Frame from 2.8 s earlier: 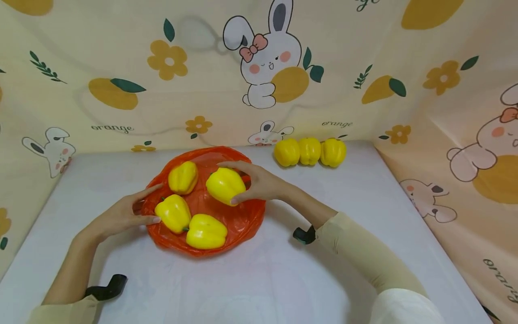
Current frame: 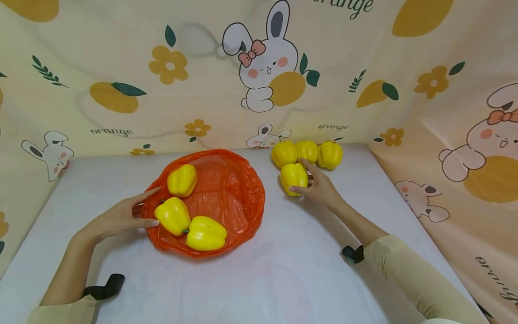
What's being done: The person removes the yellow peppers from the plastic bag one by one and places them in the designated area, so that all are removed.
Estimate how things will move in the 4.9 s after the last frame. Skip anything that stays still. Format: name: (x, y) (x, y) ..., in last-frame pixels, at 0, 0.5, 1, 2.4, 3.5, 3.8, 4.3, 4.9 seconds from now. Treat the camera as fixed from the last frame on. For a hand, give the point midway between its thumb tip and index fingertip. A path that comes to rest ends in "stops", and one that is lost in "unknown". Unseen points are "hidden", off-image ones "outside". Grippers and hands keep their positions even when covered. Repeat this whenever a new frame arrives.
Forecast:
yellow bell pepper: (206, 234) (206, 234) (206, 234) (206, 234) (207, 235) (211, 227) (222, 212) (249, 191)
right hand: (299, 173) (304, 167) (285, 174) (223, 215) (209, 233) (213, 225) (225, 209) (253, 188)

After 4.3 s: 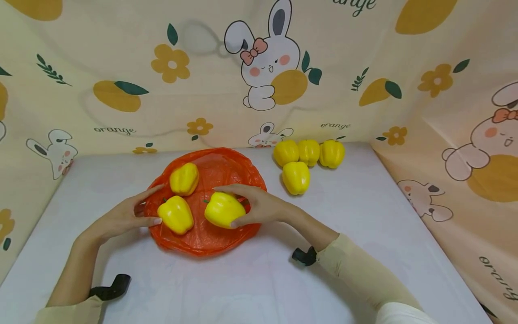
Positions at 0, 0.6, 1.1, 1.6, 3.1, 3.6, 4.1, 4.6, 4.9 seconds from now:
yellow bell pepper: (224, 210) (250, 190) (270, 177) (293, 172) (324, 172) (321, 175) stops
right hand: (227, 207) (255, 186) (276, 173) (300, 166) (331, 165) (327, 169) (328, 170) (330, 169) (326, 166)

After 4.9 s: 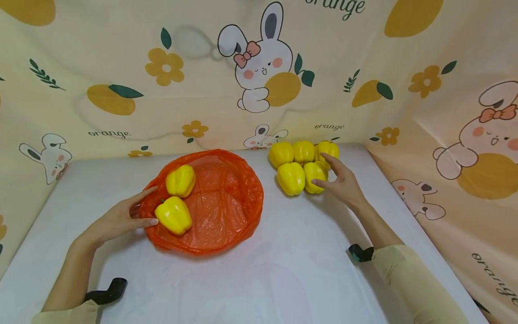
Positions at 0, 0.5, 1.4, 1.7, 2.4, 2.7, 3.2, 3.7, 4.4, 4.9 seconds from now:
yellow bell pepper: (173, 216) (173, 216) (173, 216) (173, 216) (173, 216) (173, 216) (173, 216) (172, 216) (194, 205) (216, 193)
right hand: (321, 167) (309, 166) (259, 173) (239, 180) (206, 195) (195, 203) (182, 212) (180, 213) (203, 201) (225, 190)

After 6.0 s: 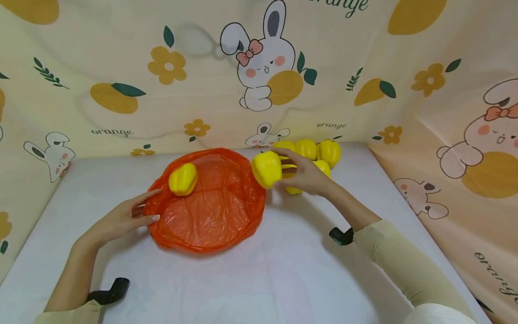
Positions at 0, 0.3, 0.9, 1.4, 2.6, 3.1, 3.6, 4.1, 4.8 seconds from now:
yellow bell pepper: (266, 169) (279, 169) (306, 160) (329, 156) (343, 172) (340, 176) stops
right hand: (277, 167) (290, 167) (317, 159) (340, 154) (353, 170) (349, 174) (351, 172) (350, 161) (318, 160)

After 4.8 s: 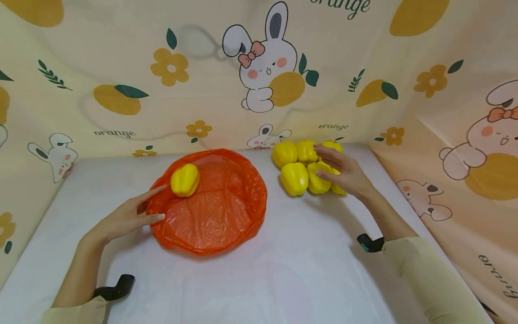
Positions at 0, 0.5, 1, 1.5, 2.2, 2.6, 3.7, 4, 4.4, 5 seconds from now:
yellow bell pepper: (185, 180) (185, 180) (185, 180) (185, 180) (185, 180) (184, 180) (186, 180) (190, 180) (200, 180) (229, 177)
right hand: (320, 161) (292, 164) (255, 169) (230, 173) (205, 176) (198, 177) (197, 177) (200, 177) (209, 177) (239, 174)

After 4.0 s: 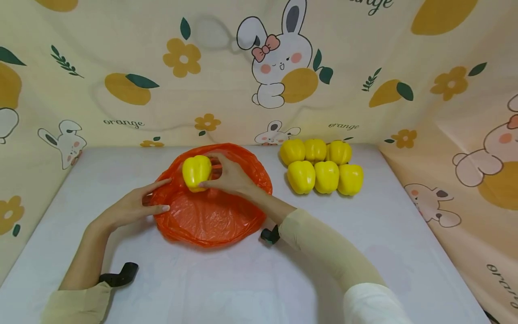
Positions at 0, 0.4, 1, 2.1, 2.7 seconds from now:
yellow bell pepper: (197, 173) (207, 173) (236, 172) (282, 175) (301, 186)
right hand: (207, 170) (216, 171) (246, 170) (293, 175) (313, 186)

